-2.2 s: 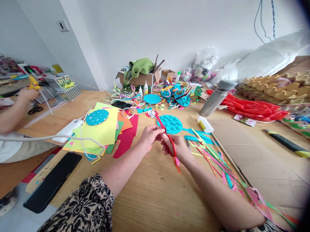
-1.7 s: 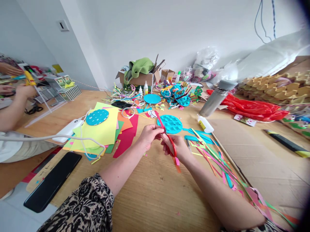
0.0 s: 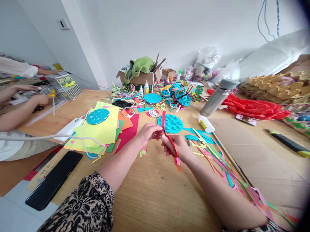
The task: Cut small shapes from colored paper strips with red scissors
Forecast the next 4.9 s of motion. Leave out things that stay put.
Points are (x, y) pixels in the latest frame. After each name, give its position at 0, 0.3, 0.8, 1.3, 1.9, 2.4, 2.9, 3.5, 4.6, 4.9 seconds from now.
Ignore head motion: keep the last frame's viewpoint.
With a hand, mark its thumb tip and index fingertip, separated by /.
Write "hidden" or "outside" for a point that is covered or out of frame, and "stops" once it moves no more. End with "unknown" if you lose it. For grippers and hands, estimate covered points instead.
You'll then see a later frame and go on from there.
red paper strip: (163, 119) (165, 120) (165, 121) (167, 121) (169, 122) (172, 124) (173, 124) (174, 126) (175, 127) (177, 131)

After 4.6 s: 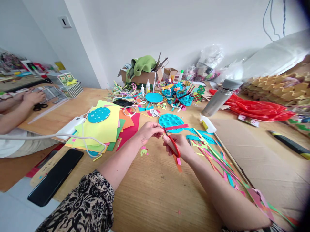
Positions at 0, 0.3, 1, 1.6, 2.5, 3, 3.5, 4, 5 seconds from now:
red paper strip: (177, 127) (178, 131) (178, 131) (178, 134) stops

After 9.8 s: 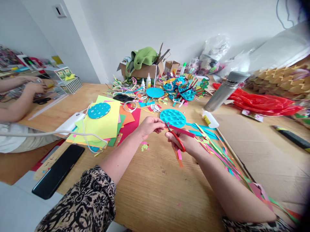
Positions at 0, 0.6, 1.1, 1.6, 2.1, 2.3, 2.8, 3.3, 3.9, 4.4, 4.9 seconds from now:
red scissors: (176, 137) (177, 135) (177, 135) (171, 149) (172, 148) (172, 144) (174, 139) (174, 138) stops
red paper strip: (183, 131) (184, 131) (184, 131) (176, 139) (165, 112) (155, 107) (157, 113) (154, 113) (156, 115) stops
small red paper cutout: (164, 125) (146, 142) (146, 144) (147, 144) (147, 144) (147, 144) (147, 144) hidden hidden hidden hidden
left hand: (165, 126)/(165, 126) (144, 142)/(145, 143) (141, 143)/(142, 143) (167, 135)/(170, 134) (165, 123)/(163, 122) (160, 117)/(157, 116) (164, 119)/(160, 118) (164, 118)/(161, 119) (167, 122)/(164, 121) (168, 124)/(165, 120) (168, 124)/(165, 120)
right hand: (163, 136)/(171, 142) (165, 134)/(172, 140) (165, 134)/(172, 141) (157, 148)/(170, 151) (159, 150)/(172, 154) (159, 143)/(170, 148) (161, 135)/(168, 143) (161, 134)/(168, 143) (163, 132)/(169, 142) stops

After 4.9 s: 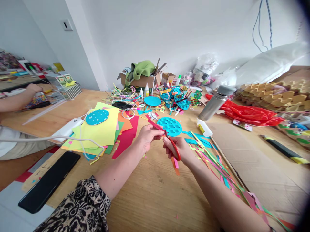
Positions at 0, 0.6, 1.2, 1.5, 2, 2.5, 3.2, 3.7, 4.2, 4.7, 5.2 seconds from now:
red paper strip: (155, 124) (155, 125) (156, 124) (156, 124) (156, 124) (158, 124) (160, 123) (159, 123) (163, 123) (166, 124) (169, 127)

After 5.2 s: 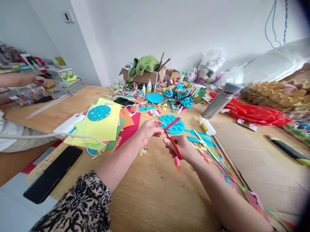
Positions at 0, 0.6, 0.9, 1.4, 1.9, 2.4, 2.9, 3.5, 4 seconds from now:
red paper strip: (172, 124) (173, 124) (174, 125) (176, 130) (176, 133) (177, 135) stops

